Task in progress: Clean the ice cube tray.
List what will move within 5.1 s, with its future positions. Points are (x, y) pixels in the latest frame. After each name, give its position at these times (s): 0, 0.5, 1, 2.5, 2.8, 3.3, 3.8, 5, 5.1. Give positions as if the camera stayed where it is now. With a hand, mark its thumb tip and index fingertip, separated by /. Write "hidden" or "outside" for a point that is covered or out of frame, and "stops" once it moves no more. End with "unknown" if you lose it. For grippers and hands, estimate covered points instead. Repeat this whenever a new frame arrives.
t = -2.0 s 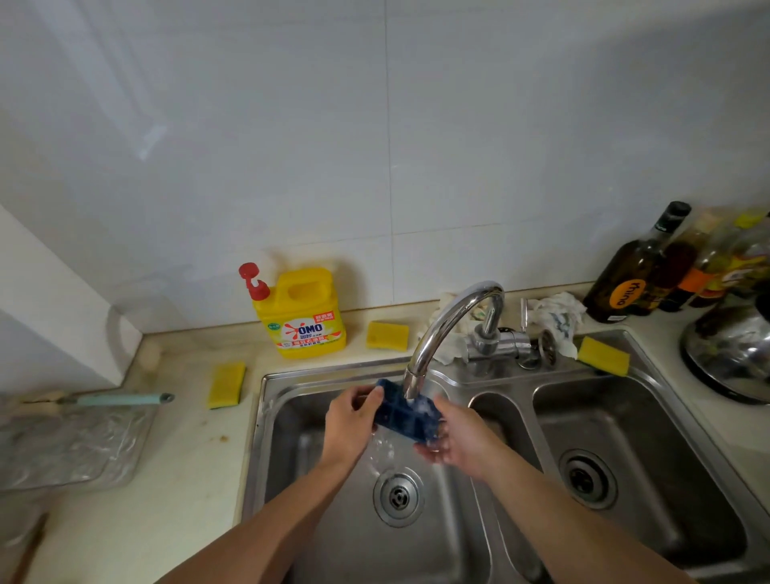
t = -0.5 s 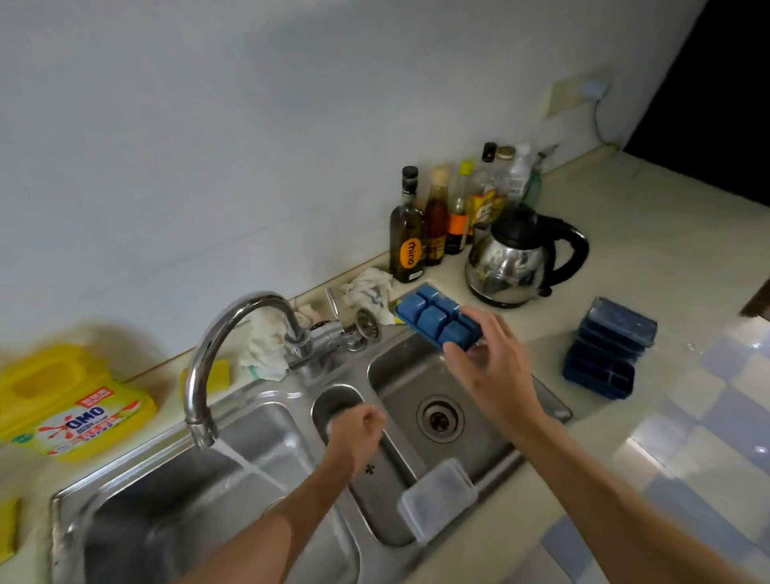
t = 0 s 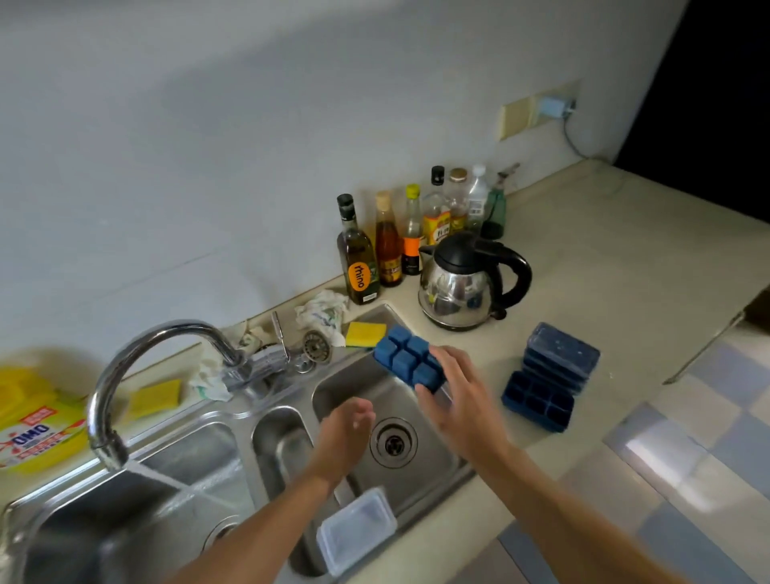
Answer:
blue ice cube tray: (409, 359) (432, 386) (450, 381) (532, 398) stops
blue ice cube tray: (559, 359) (559, 359) (559, 359) (551, 353) (503, 343) (322, 407) (212, 484) (160, 479) (160, 479)
translucent plastic tray lid: (563, 349) (563, 349) (563, 349) (554, 344) (503, 334) (307, 403) (193, 485) (152, 468) (153, 467)
left hand: (370, 414)/(370, 415) (385, 394)/(386, 377) (420, 368)/(419, 354) (503, 378)/(502, 379) (462, 361)/(467, 367) (283, 392)/(326, 392) (172, 469)/(227, 465) (147, 457)/(172, 463) (145, 463)/(172, 474)
right hand: (418, 385)/(428, 350) (435, 404)/(444, 371) (469, 371)/(472, 381) (563, 368)/(567, 334) (503, 357)/(514, 329) (307, 436)/(320, 403) (186, 523)/(215, 498) (119, 490)/(146, 465) (119, 488)/(148, 467)

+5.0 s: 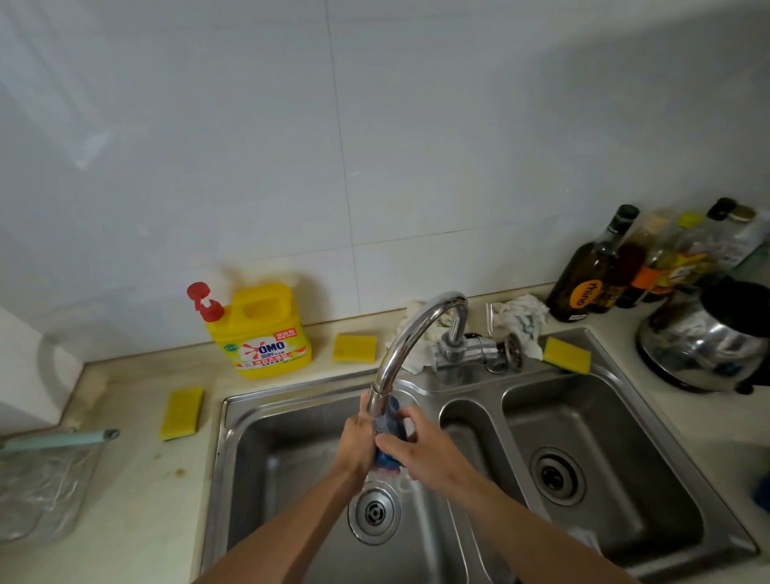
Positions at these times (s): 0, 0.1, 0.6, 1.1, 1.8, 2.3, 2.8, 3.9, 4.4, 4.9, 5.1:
blue ice cube tray: (389, 436) (388, 436) (379, 439) (386, 443) (380, 438) (383, 446) (382, 457) (386, 430) (363, 425) (367, 420) (369, 418)
translucent plastic tray lid: (392, 424) (392, 424) (381, 429) (393, 431) (463, 434) (554, 550) (558, 569) hidden hidden hidden hidden
left hand: (379, 409)/(397, 424) (373, 414)/(396, 434) (361, 400)/(391, 432) (366, 402)/(396, 429) (390, 417)/(399, 437) (382, 420)/(376, 428) (377, 425)/(372, 437) (368, 434)/(366, 421) (356, 431)/(345, 414) (372, 446)/(365, 420) (366, 440)/(372, 411)
right hand: (377, 438)/(388, 420) (377, 435)/(389, 422) (367, 439)/(380, 421) (384, 436)/(387, 410) (459, 451)/(476, 423) (584, 574)/(552, 503) (587, 578)/(543, 498) (405, 436)/(397, 435) (385, 439)/(383, 429) (384, 433)/(378, 433) (378, 435)/(378, 420)

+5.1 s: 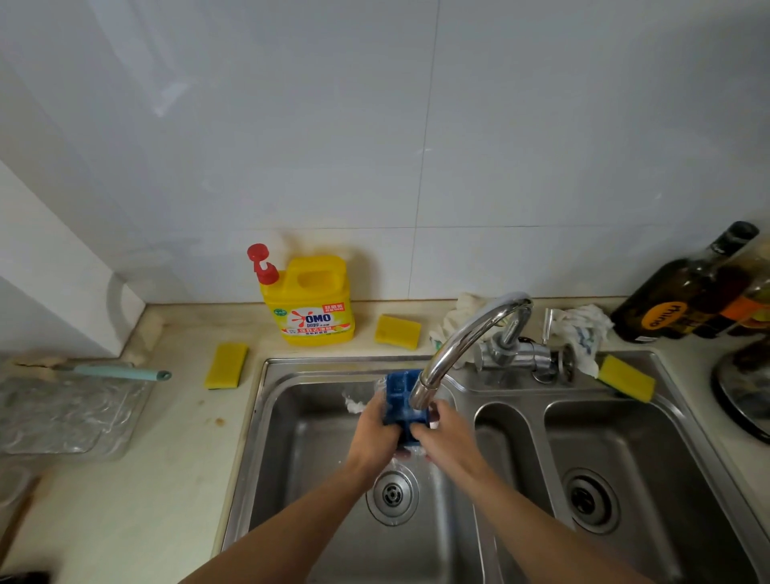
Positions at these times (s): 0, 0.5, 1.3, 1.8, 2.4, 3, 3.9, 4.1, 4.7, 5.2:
blue ice cube tray: (407, 407) (405, 428) (401, 418) (402, 421) (415, 427) (401, 419) (422, 414) (428, 416) (419, 417) (399, 414)
left hand: (401, 428)/(410, 400) (378, 425)/(394, 415) (379, 418)/(383, 390) (398, 428)/(403, 413) (406, 417)/(413, 396) (393, 393)/(394, 410) (388, 407)/(412, 416) (401, 411)/(421, 424) (383, 401)/(405, 415) (365, 376)/(380, 392)
right hand: (414, 425)/(415, 410) (419, 432)/(421, 401) (422, 424)/(420, 413) (422, 421)/(416, 424) (415, 414)/(411, 409) (421, 403)/(430, 393) (429, 392)/(437, 378) (435, 390)/(441, 378) (439, 393)/(439, 386) (428, 408)/(417, 415)

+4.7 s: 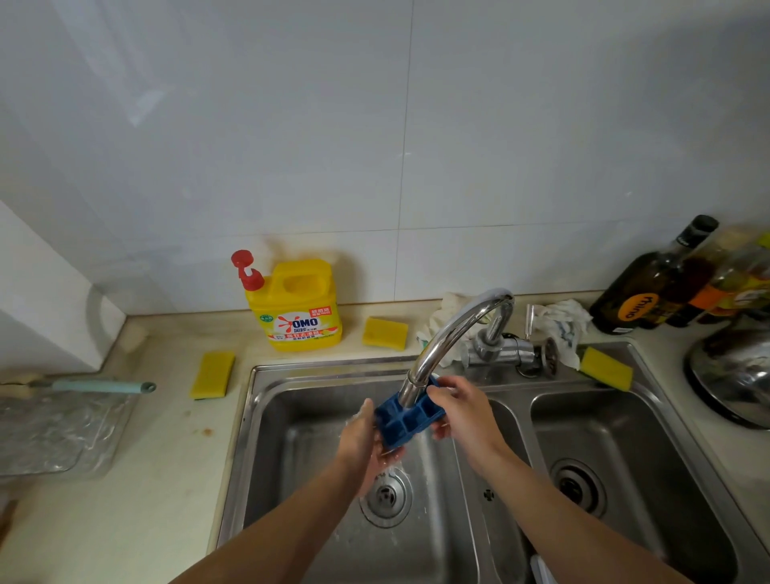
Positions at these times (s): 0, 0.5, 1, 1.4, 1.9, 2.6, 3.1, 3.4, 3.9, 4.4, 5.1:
blue ice cube tray: (409, 415) (389, 414) (390, 409) (406, 416) (426, 407) (377, 423) (430, 409) (422, 421) (388, 421) (434, 427) (419, 424)
left hand: (373, 402)/(395, 415) (354, 378)/(369, 393) (358, 378)/(371, 394) (370, 397)/(389, 410) (381, 396)/(416, 408) (353, 398)/(348, 414) (395, 402)/(413, 419) (390, 403)/(403, 424) (356, 400)/(361, 407) (398, 405)/(411, 423) (382, 403)/(395, 411)
right hand: (427, 391)/(428, 384) (417, 407)/(407, 414) (412, 396)/(402, 404) (438, 392)/(429, 406) (461, 383)/(450, 391) (407, 413)/(396, 429) (467, 393)/(458, 404) (459, 403)/(450, 421) (421, 406)/(408, 420) (465, 402)/(446, 431) (444, 406)/(431, 422)

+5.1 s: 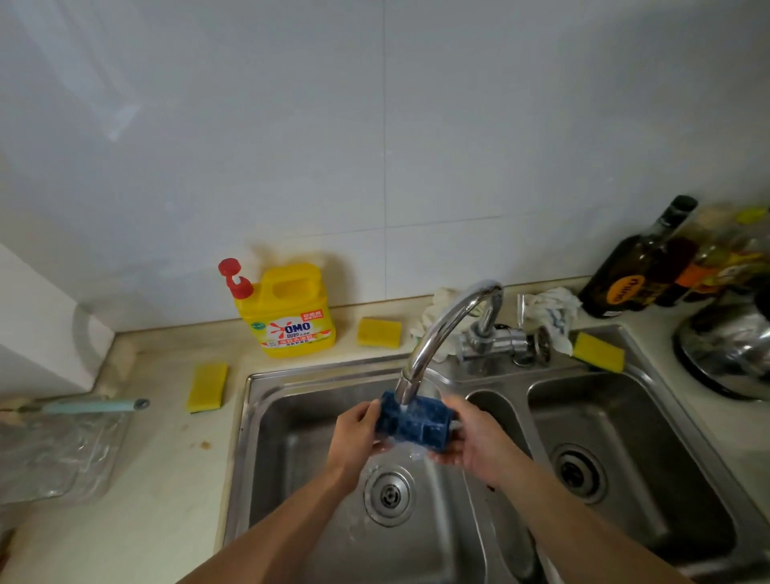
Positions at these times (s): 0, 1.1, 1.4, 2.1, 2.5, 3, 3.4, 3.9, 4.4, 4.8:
blue ice cube tray: (416, 420) (546, 420) (753, 392) (677, 508) (698, 505) outside outside outside stops
left hand: (378, 403)/(392, 410) (456, 457)/(467, 469) (549, 469)/(555, 492) (628, 446)/(632, 454) (638, 433)/(640, 434) outside outside outside outside outside
right hand: (440, 400)/(429, 418) (559, 445)/(568, 422) outside (709, 536)/(698, 505) (731, 522)/(716, 497) outside outside outside outside outside

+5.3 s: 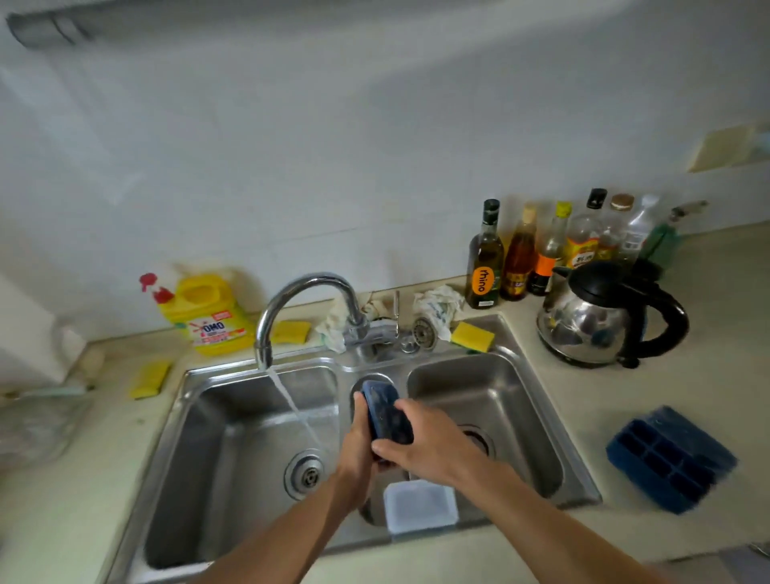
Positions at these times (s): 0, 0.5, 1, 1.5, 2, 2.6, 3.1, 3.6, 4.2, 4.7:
blue ice cube tray: (389, 414) (303, 407) (292, 399) (279, 398) (294, 392) (293, 401) (297, 401) (279, 391) stops
translucent plastic tray lid: (379, 407) (279, 398) (272, 379) (292, 366) (351, 429) (376, 487) (376, 487) (376, 487) hidden hidden
left hand: (360, 390)/(400, 402) (281, 384)/(315, 406) (284, 381)/(298, 399) (269, 365)/(288, 392) (293, 379)/(294, 378) (281, 378)/(283, 386) (276, 387)/(286, 390) (264, 397)/(277, 389) (262, 398)/(270, 388) (273, 397)/(276, 390)
right hand: (371, 444)/(388, 412) (273, 424)/(295, 416) (267, 397)/(284, 386) (300, 389)/(328, 375) (375, 464)/(388, 425) (438, 527)/(423, 462) (347, 437)/(359, 401) (278, 397)/(284, 379) (287, 379)/(279, 376) (283, 379)/(276, 364)

